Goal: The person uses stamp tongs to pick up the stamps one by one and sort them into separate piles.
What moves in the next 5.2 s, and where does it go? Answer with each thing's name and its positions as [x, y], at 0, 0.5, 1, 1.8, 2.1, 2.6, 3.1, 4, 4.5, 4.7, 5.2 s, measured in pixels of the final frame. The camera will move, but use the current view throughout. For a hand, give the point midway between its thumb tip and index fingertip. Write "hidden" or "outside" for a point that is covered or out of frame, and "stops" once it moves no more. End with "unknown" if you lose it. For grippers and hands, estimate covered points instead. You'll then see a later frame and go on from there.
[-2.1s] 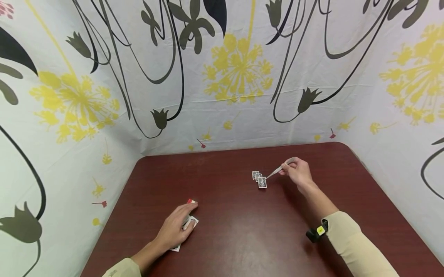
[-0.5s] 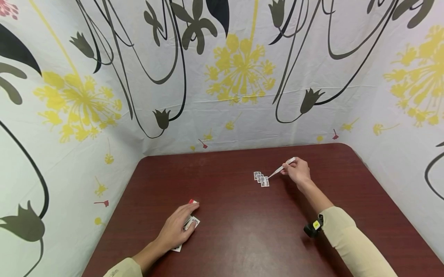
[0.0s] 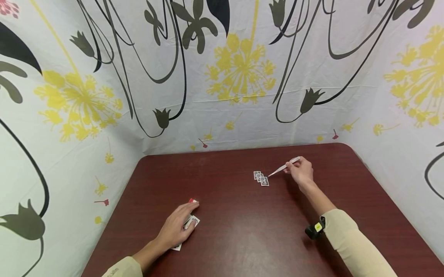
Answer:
metal stamp tongs: [284, 167] [277, 166] [255, 173] [227, 181] [220, 182] [210, 185] [208, 186] [207, 185] [208, 186] [209, 186] [212, 186]
right hand: [292, 163] [285, 163] [263, 169] [235, 176] [226, 177] [217, 180] [215, 181] [214, 181] [214, 182] [214, 182] [218, 182]

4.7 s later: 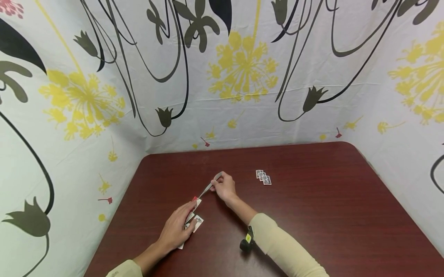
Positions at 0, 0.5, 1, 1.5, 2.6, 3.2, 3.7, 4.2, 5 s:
metal stamp tongs: [211, 185] [214, 185] [217, 185] [217, 187] [232, 180] [248, 177] [267, 180] [286, 188] [293, 199]
red and white stamp: [196, 202] [198, 201] [201, 201] [200, 203] [213, 193] [228, 190] [245, 190] [262, 198] [270, 208]
right hand: [216, 181] [220, 180] [224, 182] [223, 184] [239, 176] [257, 173] [276, 176] [295, 185] [303, 195]

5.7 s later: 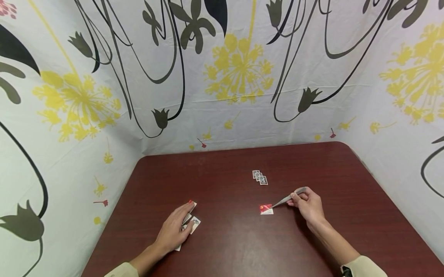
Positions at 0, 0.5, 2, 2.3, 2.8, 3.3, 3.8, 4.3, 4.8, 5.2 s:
metal stamp tongs: [289, 198] [290, 197] [243, 187] [230, 189] [218, 188] [210, 187] [206, 188] [205, 189] [205, 189] [209, 188]
right hand: [297, 194] [299, 193] [250, 182] [237, 184] [226, 182] [217, 182] [213, 182] [212, 183] [212, 184] [216, 183]

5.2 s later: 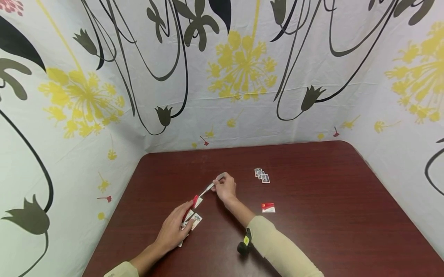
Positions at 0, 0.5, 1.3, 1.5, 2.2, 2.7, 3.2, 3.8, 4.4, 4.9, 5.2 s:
metal stamp tongs: [212, 185] [214, 185] [215, 189] [215, 188] [233, 180] [259, 183] [286, 192] [299, 201] [299, 203] [303, 203] [302, 208]
red and white stamp: [197, 202] [199, 199] [197, 204] [198, 203] [213, 193] [237, 194] [261, 202] [275, 211] [275, 213] stops
right hand: [218, 181] [221, 180] [221, 185] [222, 184] [241, 176] [267, 178] [295, 188] [308, 197] [308, 199] [312, 199] [310, 203]

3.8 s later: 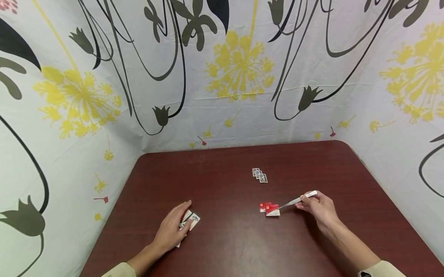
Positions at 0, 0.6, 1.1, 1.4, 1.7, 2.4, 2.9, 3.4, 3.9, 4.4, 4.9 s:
metal stamp tongs: [297, 200] [297, 202] [300, 202] [300, 207] [297, 207] [296, 206] [282, 198] [249, 186] [220, 187] [204, 192] [201, 194]
right hand: [306, 196] [305, 198] [309, 198] [307, 203] [305, 203] [304, 202] [289, 193] [257, 180] [227, 181] [210, 186] [208, 189]

